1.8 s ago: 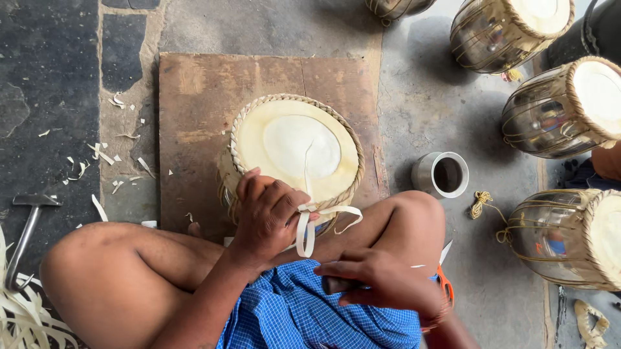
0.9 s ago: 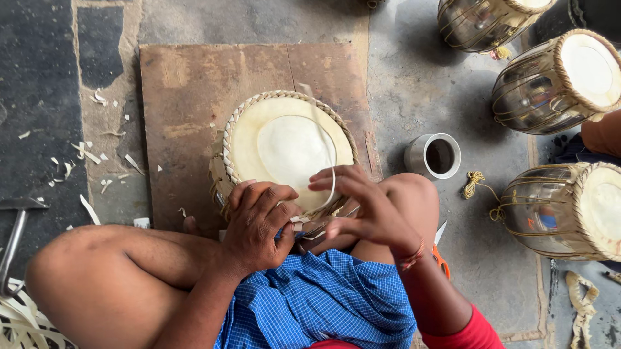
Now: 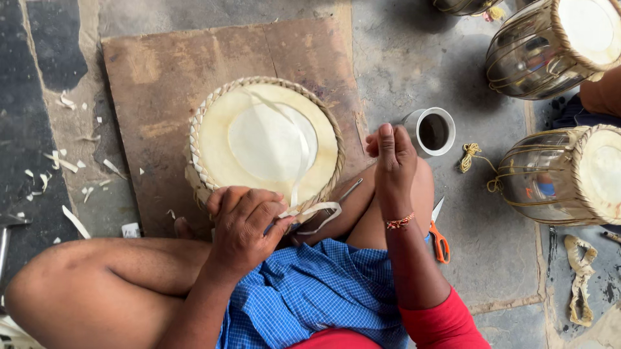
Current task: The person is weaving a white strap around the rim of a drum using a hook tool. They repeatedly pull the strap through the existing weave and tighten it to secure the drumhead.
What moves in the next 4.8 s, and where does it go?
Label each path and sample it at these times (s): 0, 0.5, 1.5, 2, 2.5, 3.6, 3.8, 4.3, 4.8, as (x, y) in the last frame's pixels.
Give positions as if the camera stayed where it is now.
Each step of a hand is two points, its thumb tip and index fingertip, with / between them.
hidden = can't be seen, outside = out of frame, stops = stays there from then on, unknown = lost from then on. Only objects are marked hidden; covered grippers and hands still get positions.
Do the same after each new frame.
drum with braided rim: (265, 150) (254, 133) (257, 113) (255, 117) (238, 110) (259, 116) (260, 121) (264, 118) (264, 118)
wooden-handled hook tool: (344, 194) (335, 246) (457, 128) (411, 81) (248, 78) (272, 142) stops
white strap: (328, 211) (328, 211) (328, 211) (328, 211) (328, 211) (328, 211) (261, 213) (282, 271) (270, 234)
left hand: (294, 214)/(285, 206) (277, 145)/(260, 136) (272, 188)/(262, 170) (258, 164)/(256, 153) (245, 155)/(247, 140) (239, 184)/(229, 169) (255, 199)/(242, 184) (270, 208)/(268, 218) (252, 210)/(267, 206)
right hand: (367, 134)/(360, 143) (340, 246)/(344, 237) (441, 130)/(455, 121) (460, 56)/(456, 43) (268, 29)/(250, 51) (298, 187)/(303, 201) (273, 224)/(278, 221) (267, 230)/(258, 240) (302, 214)/(301, 209)

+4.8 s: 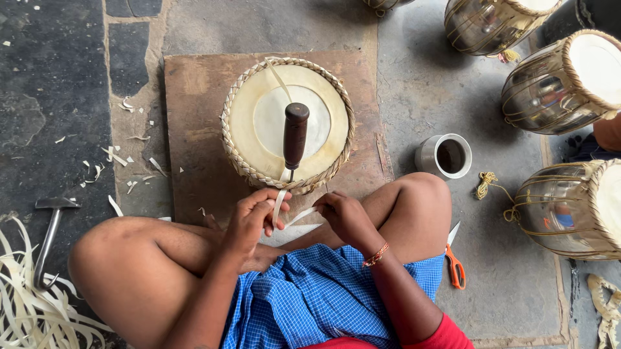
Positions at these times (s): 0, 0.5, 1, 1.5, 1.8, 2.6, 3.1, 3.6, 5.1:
drum with braided rim: (288, 126) (288, 126) (288, 126) (288, 126) (288, 126) (288, 126) (293, 123) (283, 132) (300, 135)
wooden-handled hook tool: (295, 139) (295, 139) (295, 139) (295, 139) (295, 139) (295, 139) (298, 139) (448, 25) hidden
white strap: (289, 215) (275, 219) (279, 212) (280, 207) (278, 206) (281, 203) (286, 177) (293, 148) (350, 116)
left hand: (275, 199)/(287, 197) (295, 215)/(294, 208) (274, 192)/(272, 188) (278, 189)/(274, 189) (284, 190)/(280, 190) (291, 190)/(287, 187) (295, 193)/(308, 180) (277, 193)/(300, 180) (323, 179)/(314, 163)
right hand: (319, 209)/(318, 206) (300, 213)/(303, 203) (314, 198)/(315, 194) (309, 200)/(311, 195) (301, 200)/(299, 184) (300, 137)/(324, 107) (295, 117)/(297, 95) (421, 38)/(456, 2) (342, 142)/(337, 138)

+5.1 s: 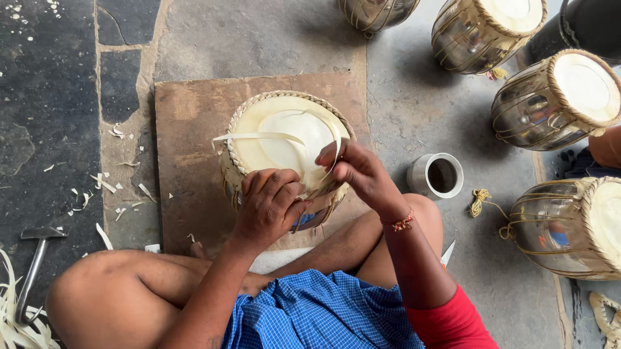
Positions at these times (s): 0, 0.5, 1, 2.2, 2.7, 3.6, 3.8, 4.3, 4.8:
wooden-handled hook tool: hidden hidden (364, 172) (368, 149) (356, 147) (382, 208) (377, 225) (350, 245) (326, 250)
white strap: (335, 141) (307, 139) stops
left hand: (310, 202)/(301, 187) (287, 195)/(277, 185) (293, 210)/(281, 203) (309, 218)/(313, 209) (312, 221)/(314, 211) (313, 226)/(315, 214) (313, 224)/(314, 217) (312, 222)/(309, 220) (302, 215)/(299, 211)
right hand: (328, 167)/(323, 161) (370, 120)/(366, 129) (364, 148)/(376, 134) (429, 146)/(421, 124) (412, 151)/(404, 126) (418, 240)/(384, 211) (400, 262)/(379, 226) (362, 284)/(357, 249) (338, 266)/(324, 244)

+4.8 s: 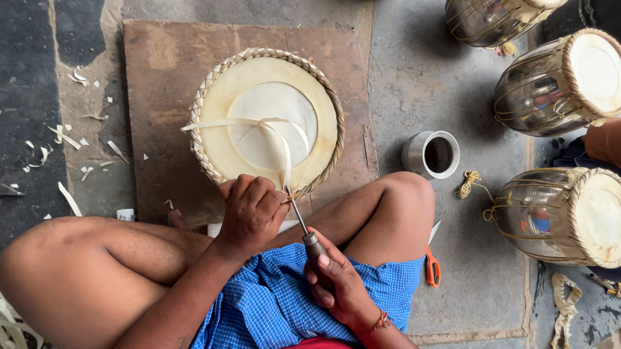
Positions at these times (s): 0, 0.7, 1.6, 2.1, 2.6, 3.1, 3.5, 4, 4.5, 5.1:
drum with braided rim: (267, 126) (278, 148) (278, 148) (278, 148) (278, 142) (273, 139) (279, 136) (281, 132) (273, 120) (266, 117)
wooden-handled hook tool: (313, 247) (352, 333) (352, 333) (352, 333) (316, 266) (310, 260) (348, 271) (307, 209) hidden hidden
white strap: (260, 123) (263, 162) (315, 222) (280, 181) (279, 151) (289, 165) (295, 173) (297, 167) (300, 160) (244, 194)
left hand: (288, 201)/(285, 197) (291, 197)/(287, 194) (340, 272)/(328, 249) (295, 217)/(283, 219) (278, 193)/(267, 194) (292, 194)/(279, 200) (296, 197)/(283, 194) (292, 197)/(286, 190) (288, 192)/(284, 183) (284, 191)/(277, 180)
right hand: (323, 258)/(309, 232) (324, 190)/(328, 148) (333, 263)/(327, 237) (324, 245)/(343, 199) (298, 262)/(303, 222) (297, 262)/(301, 226) (335, 277)/(333, 231) (292, 216)/(285, 217) (295, 199)/(288, 208) (296, 198)/(290, 217)

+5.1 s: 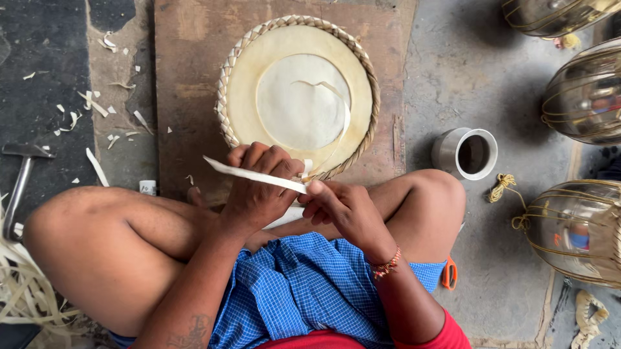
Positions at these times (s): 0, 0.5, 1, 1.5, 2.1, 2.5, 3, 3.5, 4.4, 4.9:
drum with braided rim: (297, 101) (309, 96) (308, 103) (311, 114) (307, 120) (307, 125) (298, 126) (316, 115) (304, 93) (301, 97)
wooden-handled hook tool: hidden hidden (307, 209) hidden hidden hidden hidden (399, 313) (398, 107) (372, 147)
white strap: (267, 178) (333, 225) stops
left hand: (307, 179)/(301, 167) (305, 188)/(302, 174) (312, 181)/(305, 172) (320, 188)/(311, 179) (327, 186)/(317, 167) (324, 185)/(315, 175) (312, 188)/(301, 178) (317, 194)/(311, 184) (324, 188)/(314, 176) (322, 186)/(314, 176)
right hand: (318, 187)/(311, 206) (338, 238)/(333, 249) (383, 197)/(360, 220) (325, 203)/(324, 193) (315, 208)/(311, 188) (319, 198)/(318, 187) (291, 237)/(271, 222) (403, 342)/(385, 293) (449, 97)/(451, 71) (416, 162)/(406, 154)

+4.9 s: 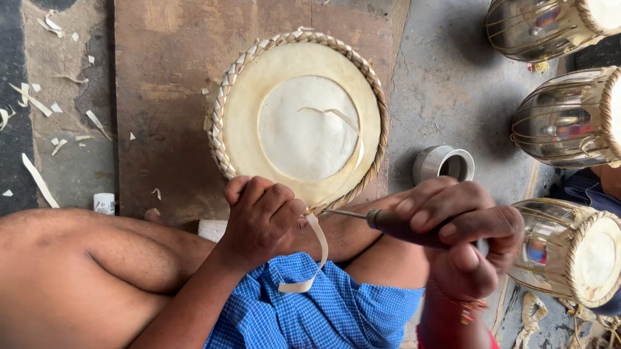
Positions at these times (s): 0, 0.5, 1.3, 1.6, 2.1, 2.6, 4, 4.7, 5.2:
drum with braided rim: (297, 120) (297, 121) (293, 122) (295, 116) (292, 117) (299, 143) (305, 142) (306, 134) (304, 132)
wooden-handled hook tool: (403, 225) (399, 260) (378, 268) (346, 263) (322, 269) (309, 291) (309, 291) (311, 274) (308, 272)
white strap: (354, 129) (354, 129) (354, 129) (354, 129) (354, 129) (362, 189) (320, 175) (320, 171) (323, 176)
left hand: (308, 217)/(302, 208) (307, 213)/(307, 208) (303, 204)/(308, 202) (306, 205)/(307, 201) (300, 211)/(298, 205) (322, 198)/(324, 193) (300, 198)/(291, 194) (302, 195)/(293, 195) (306, 198)/(298, 199)
right hand: (456, 252)/(439, 233) (405, 281)/(388, 240) (376, 285)/(371, 241) (341, 281)/(353, 246) (334, 267)/(312, 238) (340, 261)/(320, 241) (326, 252)/(340, 213) (300, 275)/(301, 235) (292, 271)/(302, 232)

